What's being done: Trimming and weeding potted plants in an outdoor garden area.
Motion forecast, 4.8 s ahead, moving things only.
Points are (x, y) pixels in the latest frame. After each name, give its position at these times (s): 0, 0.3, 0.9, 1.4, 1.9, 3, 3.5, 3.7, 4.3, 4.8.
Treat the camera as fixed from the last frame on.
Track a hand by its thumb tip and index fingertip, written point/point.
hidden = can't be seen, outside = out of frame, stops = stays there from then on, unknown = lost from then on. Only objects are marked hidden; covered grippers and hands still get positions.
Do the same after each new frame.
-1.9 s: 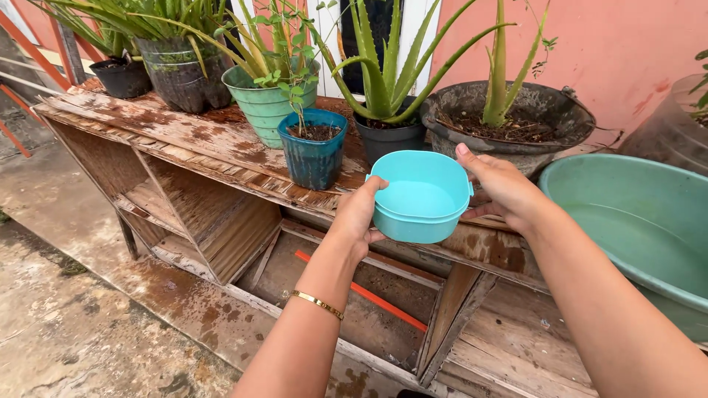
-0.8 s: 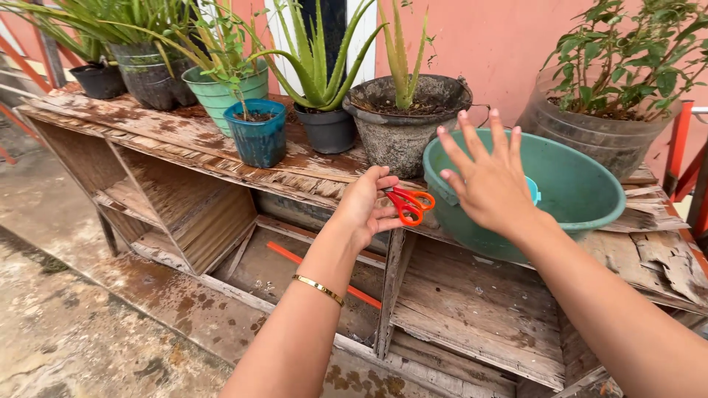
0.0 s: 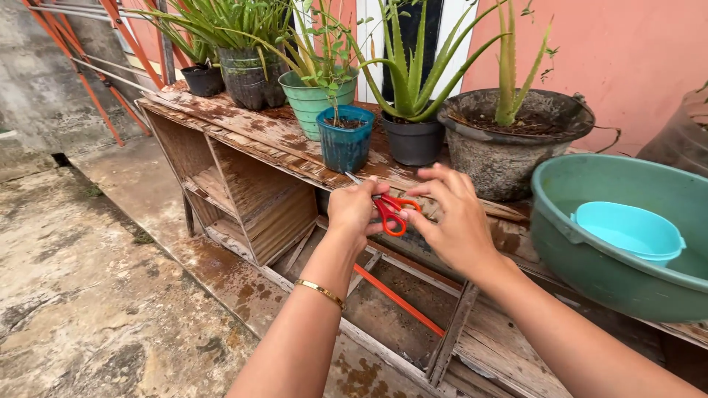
orange-handled scissors: (384, 207) (353, 194) (343, 175) (362, 108) (349, 72) (339, 55) (341, 53) (340, 52) (340, 54) (336, 63)
dried yellow seed pod: hidden hidden hidden (339, 42) (340, 43) (321, 58) (321, 60) (321, 56) (323, 58) (321, 70)
left hand: (374, 177)/(388, 188) (351, 169)/(362, 179) (338, 142)/(347, 159) (336, 41)/(335, 54) (338, 40)/(337, 47) (330, 41)/(334, 53) (330, 40)/(335, 50) (329, 39)/(334, 48) (330, 42)/(336, 50) (326, 57)/(335, 63)
right hand: (407, 214)/(412, 192) (355, 208)/(367, 182) (346, 183)/(349, 175) (362, 109)/(357, 119) (354, 71)/(340, 85) (344, 49)/(332, 68) (347, 47)/(335, 65) (349, 45)/(333, 62) (347, 46)/(334, 68) (344, 54)/(329, 80)

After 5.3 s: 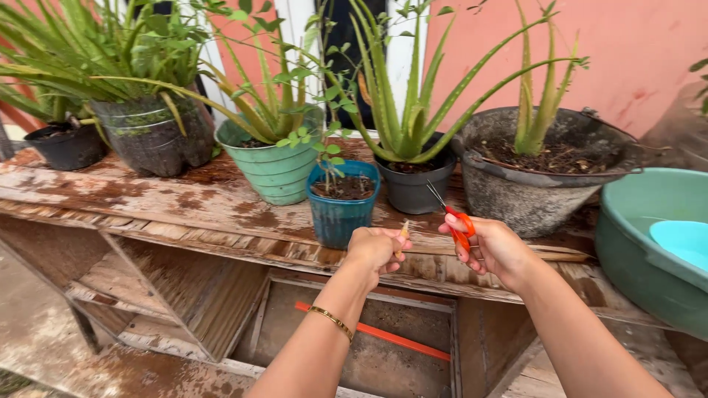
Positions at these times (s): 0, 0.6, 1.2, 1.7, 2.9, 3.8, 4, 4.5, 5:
orange-handled scissors: (454, 216) (490, 232) (460, 226) (396, 228) (407, 184) (392, 176) (386, 180) (395, 178) (389, 180)
dried yellow seed pod: (404, 233) (432, 230) (426, 243) stops
left hand: (406, 238)/(409, 236) (427, 237)/(431, 236) (413, 233)/(391, 216) (302, 210)/(298, 212) (299, 190)/(287, 191) (329, 194)/(297, 203) (318, 190)/(284, 197) (317, 193)/(290, 197) (323, 203)/(294, 201)
right hand: (452, 216)/(443, 233) (487, 227)/(477, 246) (456, 233)/(458, 244) (397, 223)/(384, 247) (388, 191)/(399, 190) (371, 181)/(380, 186) (367, 185)/(372, 190) (371, 182)/(393, 181) (368, 184)/(384, 184)

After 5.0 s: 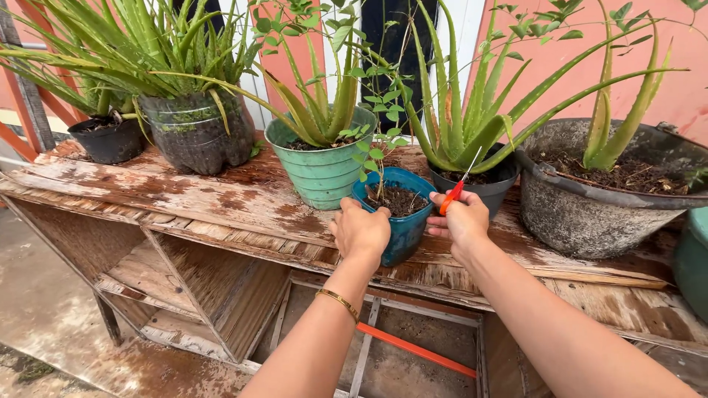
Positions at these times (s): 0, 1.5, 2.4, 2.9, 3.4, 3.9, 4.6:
orange-handled scissors: (455, 190) (440, 212) (429, 219) (467, 216) (482, 220) (485, 206) (519, 200)
blue square pot with leafy vine: (395, 216) (393, 214) (388, 213) (411, 221) stops
left hand: (387, 212)/(355, 207) (359, 196)/(354, 196) (355, 188)/(347, 187) (425, 137)/(417, 147) (368, 10)/(399, 70) (361, 18)/(387, 48) (458, 146)/(449, 134)
right hand: (433, 194)/(448, 194) (413, 212)/(431, 214) (403, 224)/(415, 220) (444, 222)/(448, 227) (460, 231)/(462, 235) (468, 224)/(469, 222) (503, 220)/(503, 220)

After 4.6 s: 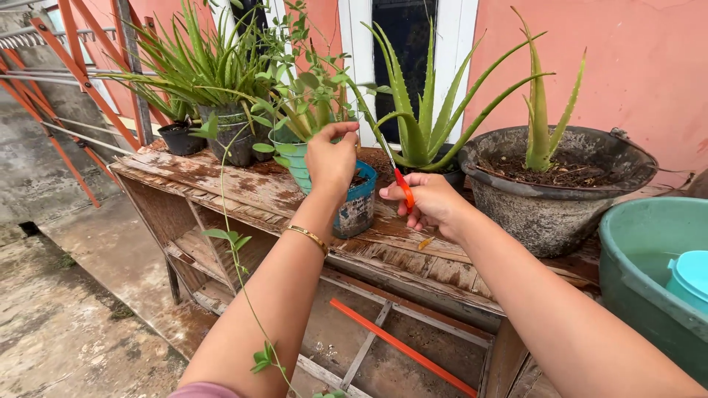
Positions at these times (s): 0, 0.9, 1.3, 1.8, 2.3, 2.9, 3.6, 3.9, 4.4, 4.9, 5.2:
orange-handled scissors: (400, 180) (388, 162) (388, 145) (360, 142) (332, 140) (333, 145) (336, 145) (336, 151) (331, 142) (327, 140) (322, 142)
dried tan seed pod: hidden hidden (339, 131) (307, 144) (299, 148) (305, 143) hidden hidden hidden hidden hidden
left hand: (351, 136)/(352, 129) (357, 116)/(340, 115) (338, 115)/(336, 116) (309, 119)/(322, 119) (300, 123)/(306, 128) (307, 121)/(313, 122) (301, 107)/(306, 115) (297, 108)/(302, 116) (301, 112)/(306, 120) (303, 117)/(309, 123) (315, 127)/(310, 136)
right hand: (382, 192)/(392, 196) (373, 175)/(384, 178) (377, 160)/(394, 164) (355, 140)/(350, 163) (329, 130)/(321, 156) (342, 128)/(321, 161) (341, 133)/(326, 163) (339, 139)/(327, 168) (337, 125)/(320, 157) (334, 122)/(317, 157) (334, 123)/(312, 158)

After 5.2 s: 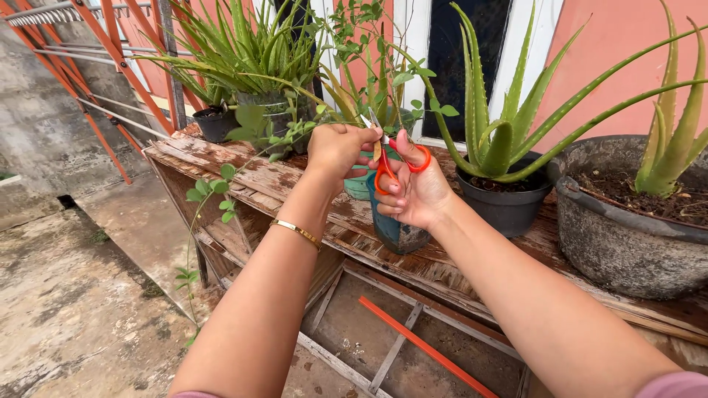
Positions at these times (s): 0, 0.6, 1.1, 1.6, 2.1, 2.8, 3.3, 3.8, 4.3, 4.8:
orange-handled scissors: (389, 149) (390, 150) (503, 221) (528, 246) (474, 208) (437, 154) (430, 145) (424, 145) (461, 202) (569, 271)
dried tan seed pod: (377, 148) (364, 157) (481, 238) (506, 281) stops
dried brown seed pod: hidden hidden hidden hidden hidden (378, 171) (376, 168) (382, 171) (404, 211) (505, 262)
left hand: (378, 130)/(371, 140) (367, 135)/(365, 146) (478, 229)/(473, 228) (468, 241)/(471, 241) (410, 131)/(412, 145) (393, 141)/(400, 144) (389, 141)/(398, 142) (393, 145)/(398, 147) (411, 184)/(415, 187) (500, 253)/(501, 261)
right hand: (407, 128)/(376, 168) (393, 136)/(378, 169) (482, 239)/(485, 226) (513, 269)/(535, 257) (456, 223)/(467, 226) (423, 166)/(432, 182) (415, 156)/(433, 168) (410, 149)/(429, 171) (449, 218)/(465, 231) (549, 281)/(568, 300)

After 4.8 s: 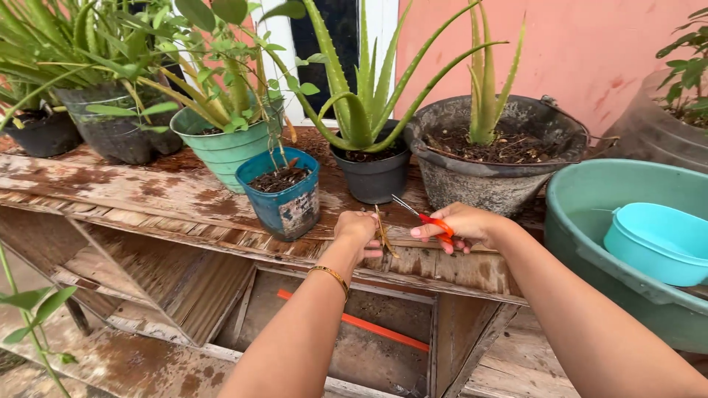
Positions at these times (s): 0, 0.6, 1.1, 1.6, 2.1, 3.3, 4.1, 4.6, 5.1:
orange-handled scissors: (426, 219) (371, 200) (335, 155) (324, 128) (313, 128) (353, 177) (287, 146) (291, 148) (323, 176)
small dried brown seed pod: (291, 132) (291, 132) (281, 133) (275, 141) (272, 144) hidden hidden hidden hidden
left hand: (376, 217)/(378, 224) (298, 158)/(298, 164) (286, 128)/(281, 136) (274, 135)/(276, 141) (271, 141)/(271, 147) (312, 184)/(311, 183) (262, 92)/(255, 92) (264, 92)/(261, 92) (238, 163)/(229, 177)
right hand: (412, 232)/(430, 243) (355, 215)/(377, 221) (322, 176)/(352, 175) (317, 147)/(336, 154) (307, 149)/(331, 151) (332, 186)/(355, 194) (262, 143)/(291, 164) (267, 149)/(298, 170) (299, 173)/(313, 195)

